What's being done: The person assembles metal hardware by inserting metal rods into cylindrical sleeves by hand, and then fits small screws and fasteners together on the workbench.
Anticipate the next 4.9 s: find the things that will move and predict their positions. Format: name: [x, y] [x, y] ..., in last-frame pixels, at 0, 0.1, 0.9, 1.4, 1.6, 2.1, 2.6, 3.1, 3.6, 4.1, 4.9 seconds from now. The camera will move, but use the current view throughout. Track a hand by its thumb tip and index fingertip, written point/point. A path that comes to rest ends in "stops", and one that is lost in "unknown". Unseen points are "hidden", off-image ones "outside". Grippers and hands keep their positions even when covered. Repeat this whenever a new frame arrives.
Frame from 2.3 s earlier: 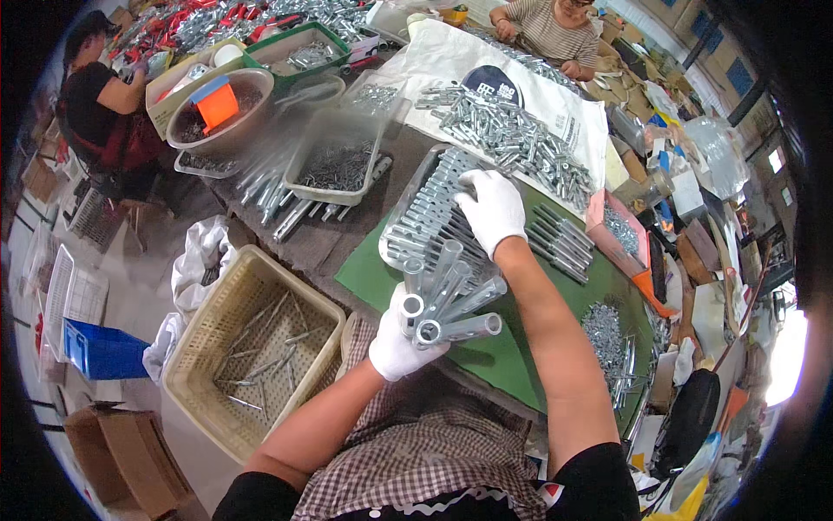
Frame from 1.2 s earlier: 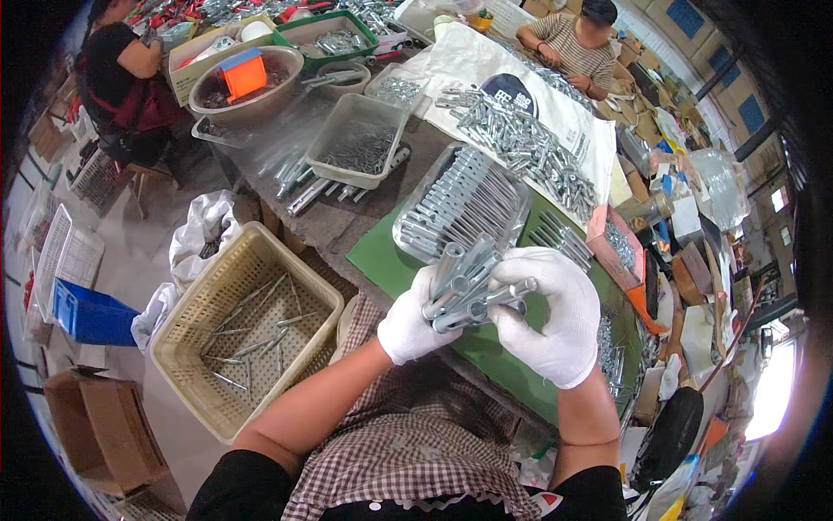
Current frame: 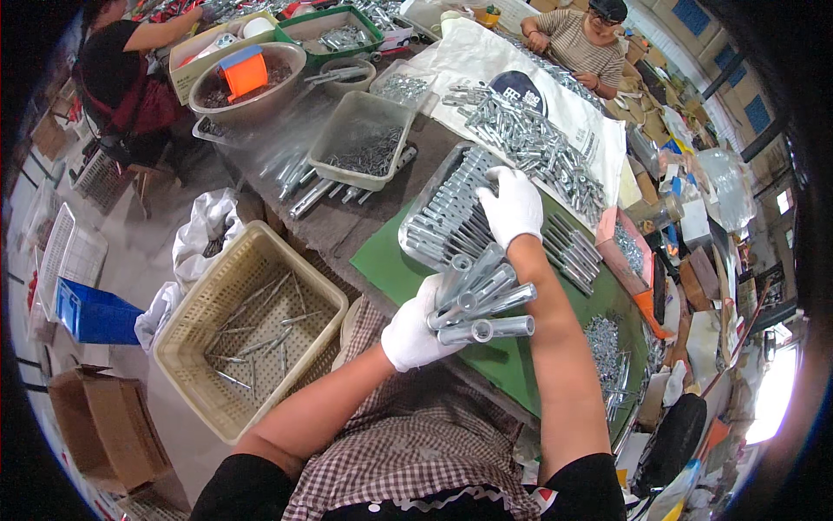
bundle of silver metal sleeves: [474, 300] [472, 299] [483, 297] [468, 303] [468, 303] [494, 316] [555, 354] [558, 298] [568, 286] [575, 278] [560, 311]
metal rod with thick end: [489, 181] [486, 178] [579, 255] [506, 291] hidden hidden hidden hidden hidden hidden hidden
left hand: [469, 337]/[451, 272] [468, 337]/[451, 272] [476, 337]/[459, 272] [477, 338]/[464, 281] [474, 334]/[459, 272] [476, 340]/[459, 287] [527, 366]/[556, 329] [526, 293]/[565, 268] [523, 320]/[561, 284] [547, 290]/[580, 265] [470, 447]/[479, 441]
right hand: [481, 190]/[489, 176] [478, 188]/[489, 176] [573, 273]/[612, 171] [498, 307]/[481, 264] [501, 307]/[481, 271] [485, 364]/[562, 282] [577, 347]/[583, 339] [543, 324]/[581, 310] [570, 315]/[576, 300] [530, 502]/[545, 495] outside

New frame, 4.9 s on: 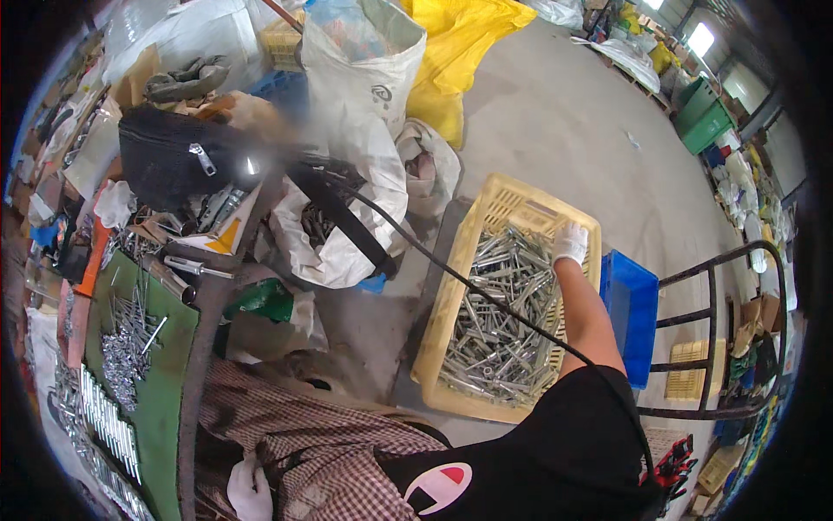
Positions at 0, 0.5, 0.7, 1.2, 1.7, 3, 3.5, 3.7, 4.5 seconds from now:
bundle of silver metal sleeves: hidden [528, 247] [530, 251] [536, 259] [493, 320] [234, 469] [241, 447] [252, 445] [277, 448]
left hand: [259, 471]/[253, 457] [255, 459]/[251, 445] [253, 460]/[249, 448] [240, 457]/[236, 445] [309, 444]/[308, 425] [228, 460]/[225, 438] [242, 452]/[247, 422] [243, 446]/[241, 421] [283, 455]/[278, 422]
right hand: [560, 233]/[561, 231] [523, 265]/[546, 242] [527, 273]/[540, 255] [534, 274]/[544, 264] [493, 308]/[484, 305] [238, 451]/[226, 434] [236, 461]/[231, 424] [334, 386]/[340, 377] [478, 307]/[469, 292]

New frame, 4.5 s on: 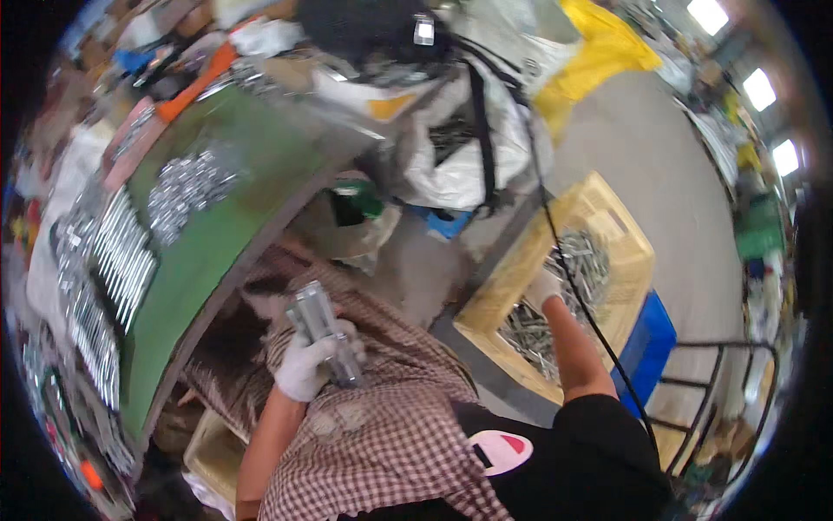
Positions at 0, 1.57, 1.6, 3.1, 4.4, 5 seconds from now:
bundle of silver metal sleeves: [325, 333] [293, 338] [295, 338] [278, 345] [116, 323] [130, 380]
left hand: [334, 340]/[334, 308] [301, 334]/[303, 315] [300, 334]/[302, 315] [267, 335]/[289, 315] [164, 318]/[120, 296] [136, 386]/[123, 379]
right hand: [528, 285]/[525, 270] [565, 274]/[571, 260] [561, 272]/[569, 255] [251, 349]/[243, 297] [91, 331]/[74, 326] [89, 327]/[84, 318]

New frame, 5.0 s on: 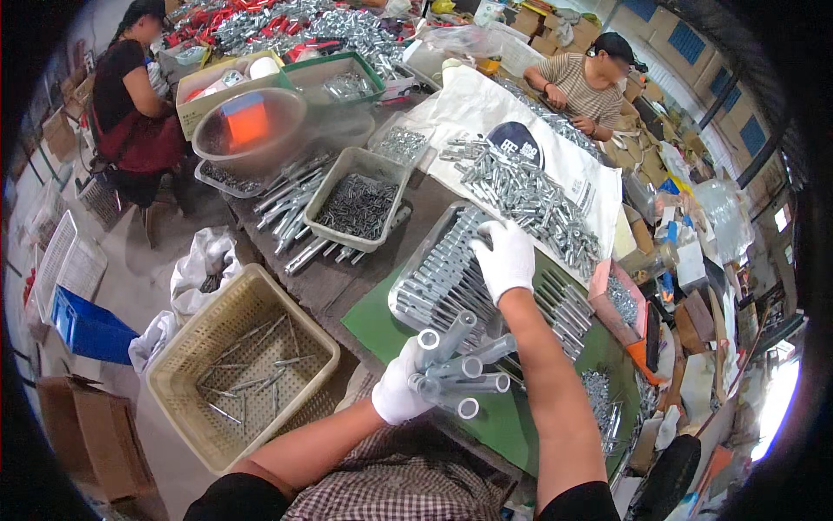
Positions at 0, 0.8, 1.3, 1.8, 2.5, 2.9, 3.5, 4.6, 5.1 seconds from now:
bundle of silver metal sleeves: [456, 367] [468, 381] [467, 386] [473, 391] [463, 397] [463, 386] [452, 372] stops
metal rod with thick end: [483, 234] [587, 299] [516, 344] [523, 335] hidden hidden hidden hidden hidden
metal rod with thick end: hidden hidden hidden hidden hidden [480, 228] [519, 240] [542, 345] [539, 343]
left hand: [455, 386]/[447, 339] [456, 397]/[452, 349] [458, 385]/[464, 366] [456, 405]/[461, 360] [448, 409]/[455, 365] [446, 398]/[443, 350] [444, 391]/[437, 341] [459, 378]/[457, 331] [451, 380]/[451, 343]
right hand: [476, 244]/[484, 234] [581, 309]/[593, 260] [505, 361]/[506, 330] [511, 355]/[512, 326] [489, 254]/[490, 234] [478, 238]/[487, 227] [527, 248]/[514, 241] [536, 361]/[561, 307] [525, 361]/[550, 316]

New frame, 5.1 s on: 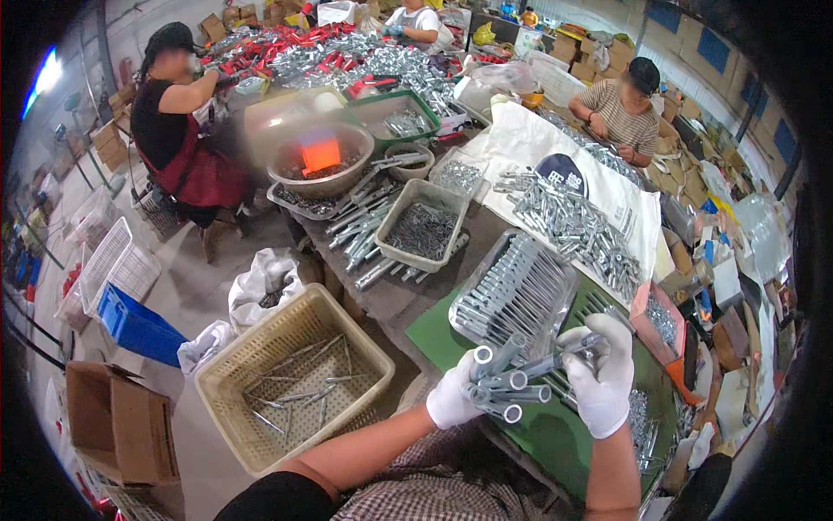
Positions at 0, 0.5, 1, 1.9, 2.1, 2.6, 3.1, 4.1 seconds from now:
bundle of silver metal sleeves: [505, 380] [487, 378] [488, 372] [486, 378] [487, 370] [498, 372] [503, 381] [507, 397]
metal rod with thick end: hidden hidden hidden [532, 249] [532, 244] [604, 324] [560, 369] [530, 375]
left hand: [498, 388]/[499, 353] [496, 397]/[487, 349] [492, 390]/[490, 351] [492, 401]/[484, 352] [495, 394]/[487, 352] [504, 395]/[490, 348] [507, 399]/[495, 351] [500, 407]/[499, 365]
right hand: [565, 363]/[586, 320] [552, 359]/[559, 321] [553, 352]/[557, 323] [528, 261]/[534, 236] [524, 253]/[530, 233] [596, 341]/[594, 285] [547, 382]/[547, 351] [526, 401]/[525, 372]

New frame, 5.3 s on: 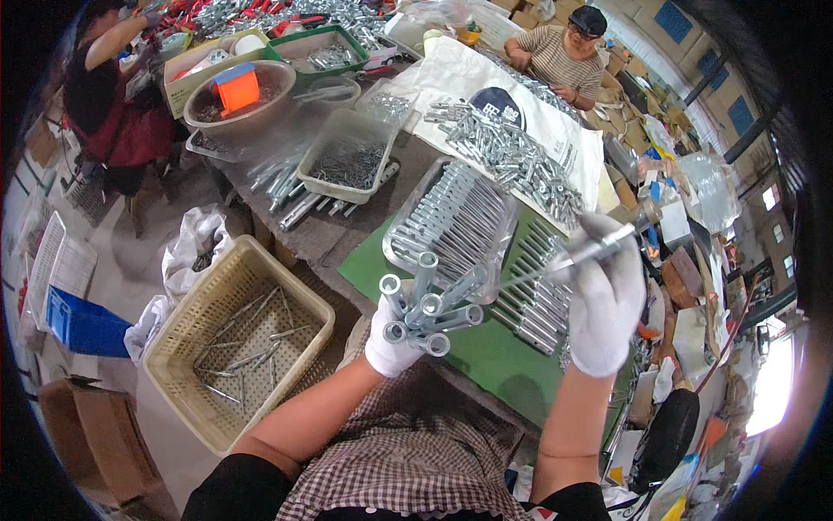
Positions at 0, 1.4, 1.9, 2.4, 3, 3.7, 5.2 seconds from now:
bundle of silver metal sleeves: [424, 310] [425, 301] [430, 302] [395, 295] [385, 291] [379, 294] [386, 299]
metal rod with thick end: [582, 254] [501, 289] [494, 296] hidden hidden hidden hidden
assembled metal sleeve and rod: hidden hidden hidden [518, 280] [592, 294] [602, 292] [557, 258]
left hand: [441, 329]/[422, 290] [441, 325]/[427, 286] [450, 323]/[427, 281] [424, 309]/[418, 285] [410, 306]/[399, 288] [411, 311]/[391, 282] [410, 310]/[404, 290]
right hand: [577, 260]/[580, 218] [489, 308]/[492, 278] [481, 317]/[493, 277] [532, 293]/[536, 260] [617, 291]/[615, 278] [624, 289]/[623, 281] [581, 267]/[579, 260]

